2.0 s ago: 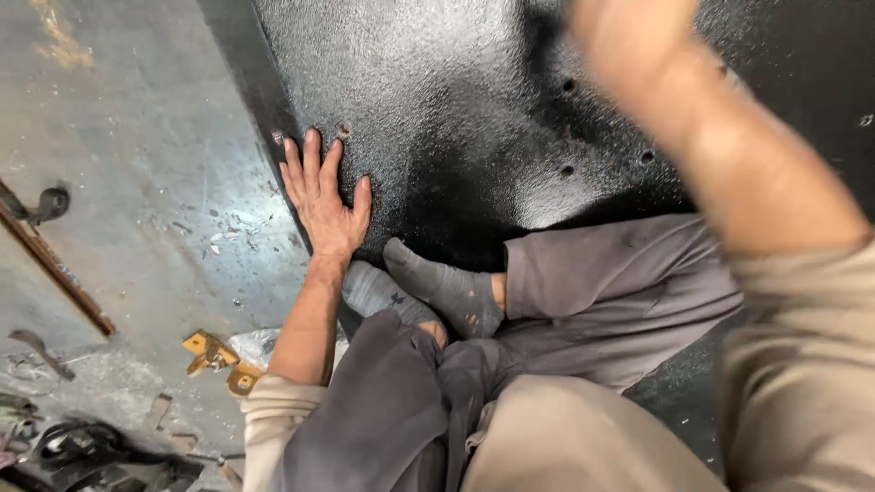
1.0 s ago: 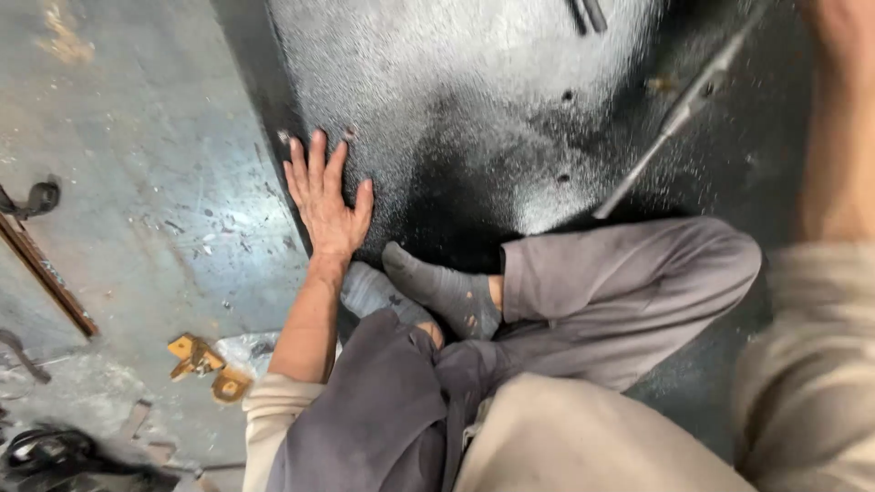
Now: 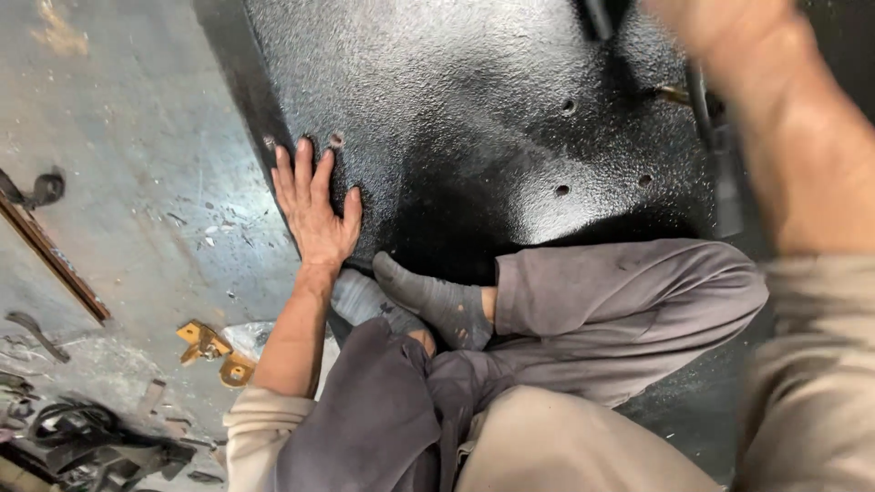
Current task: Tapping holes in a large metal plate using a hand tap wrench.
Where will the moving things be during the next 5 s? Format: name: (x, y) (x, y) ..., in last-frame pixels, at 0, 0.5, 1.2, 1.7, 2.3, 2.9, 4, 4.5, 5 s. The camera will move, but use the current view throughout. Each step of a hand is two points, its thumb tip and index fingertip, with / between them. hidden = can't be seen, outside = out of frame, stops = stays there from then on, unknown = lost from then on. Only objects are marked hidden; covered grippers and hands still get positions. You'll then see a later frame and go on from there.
steel tap wrench with brass-colored tap: hidden hidden (675, 97) (657, 87) (637, 77) (630, 93) (596, 112) (601, 109) (617, 98)
left hand: (355, 190)/(327, 154) (353, 198)/(323, 165) (344, 193)/(316, 159) (328, 193)/(295, 162) (345, 205)/(292, 159) (371, 205)/(339, 161) unknown

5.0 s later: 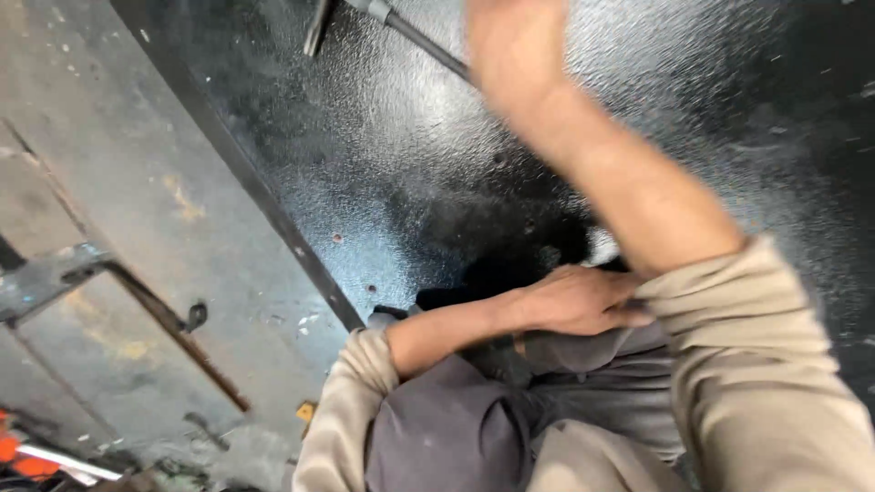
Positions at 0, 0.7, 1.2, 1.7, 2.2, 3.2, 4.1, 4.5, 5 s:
steel tap wrench with brass-colored tap: (585, 114) (604, 94) (592, 80) (628, 83) (637, 82) (633, 78) (635, 87) (625, 78) (607, 59)
left hand: (644, 321)/(654, 281) (389, 181)/(347, 154) (389, 174)/(349, 147) (393, 171)/(355, 142) (393, 169)/(355, 136) (393, 165)/(354, 133) (395, 166)/(356, 133) (394, 167)/(355, 138) (383, 162)/(342, 131)
right hand: (495, 37)/(503, 11) outside (664, 74)/(627, 122) (682, 225)/(641, 184) (654, 181)/(610, 164) (626, 96)/(620, 58) (642, 115)/(631, 51) (609, 93)/(628, 34) (614, 115)/(589, 119)

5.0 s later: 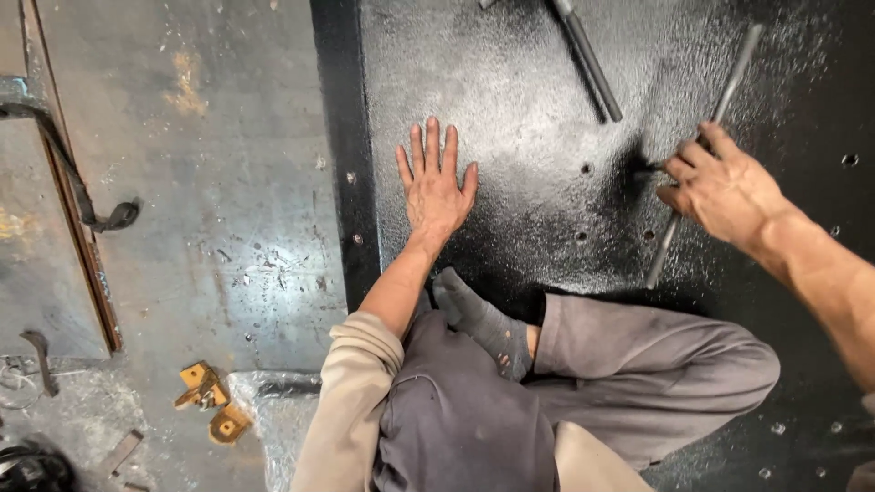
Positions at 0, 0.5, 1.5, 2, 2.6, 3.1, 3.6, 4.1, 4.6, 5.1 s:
steel tap wrench with brass-colored tap: (701, 153) (691, 169) (691, 256) (686, 255) (694, 246) (693, 247) (672, 263) (691, 243) (681, 269) (645, 190)
left hand: (474, 168)/(449, 128) (476, 170)/(452, 132) (476, 169)/(453, 132) (479, 172)/(459, 133) (476, 169)/(454, 133) (470, 171)/(455, 137) (470, 174)/(455, 138) (470, 165)/(453, 131) (469, 177)/(452, 142) (432, 161)/(405, 132)
right hand: (696, 193)/(666, 192) (669, 170)/(686, 169) (670, 256)/(682, 250) (672, 261)/(672, 253) (665, 230)/(677, 235) (701, 267)/(659, 237) (669, 270)/(663, 252) (655, 232)/(669, 247) (656, 260)/(669, 258) (643, 172)/(644, 186)

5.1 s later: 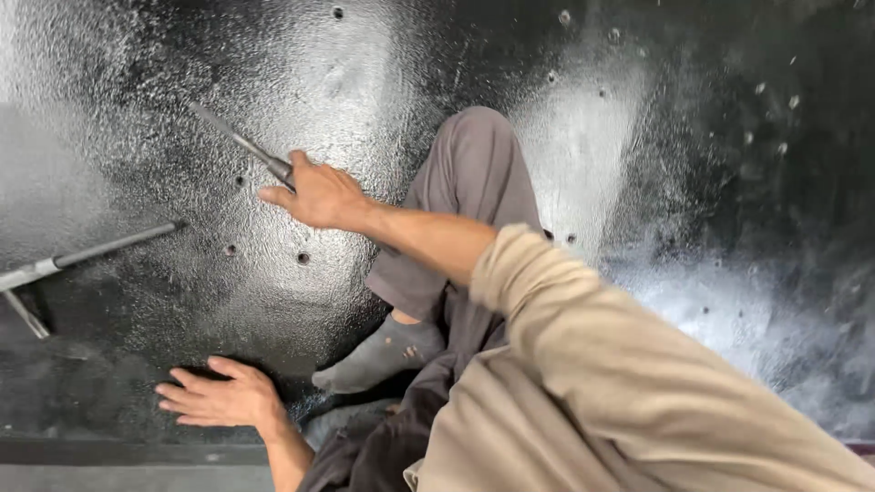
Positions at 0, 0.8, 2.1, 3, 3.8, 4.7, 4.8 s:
steel tap wrench with brass-colored tap: (298, 183) (371, 173) (351, 198) (361, 166) (363, 171) (382, 168) (378, 167)
left hand: (209, 356)/(174, 369) (213, 351)/(168, 358) (229, 345)/(187, 350) stops
right hand: (267, 191)/(300, 175) (375, 206)/(356, 193) (377, 201)/(329, 209) (364, 176)/(365, 164) (349, 193)/(354, 182) (389, 180)/(382, 172) (385, 182)/(377, 183)

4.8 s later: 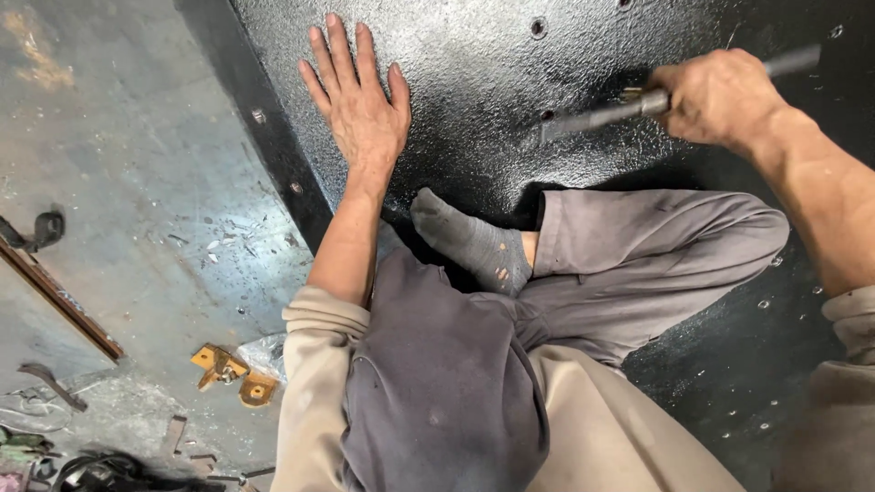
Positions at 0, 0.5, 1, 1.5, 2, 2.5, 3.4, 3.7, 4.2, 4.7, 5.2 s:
steel tap wrench with brass-colored tap: (681, 96) (681, 82) (665, 107) (666, 79) (665, 101) (663, 86) (669, 90) (669, 99) (668, 104) (667, 97) (666, 91)
right hand: (668, 113)/(654, 105) (641, 80)/(671, 85) (642, 115)/(651, 106) (659, 80)/(706, 43) (655, 118)/(668, 91) (664, 93)/(699, 47) (717, 91)/(708, 14) (686, 113)/(738, 88) (623, 251)/(615, 210) unknown

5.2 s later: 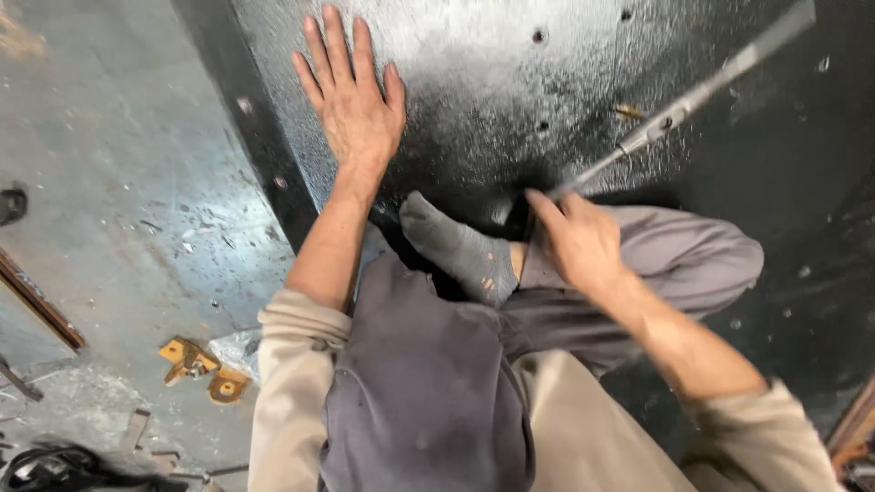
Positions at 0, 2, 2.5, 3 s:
steel tap wrench with brass-colored tap: (664, 122) hidden (647, 117) (673, 112)
left hand: (386, 65)/(356, 17) (376, 63)/(345, 19) (367, 57)/(332, 11) (377, 69)/(345, 26)

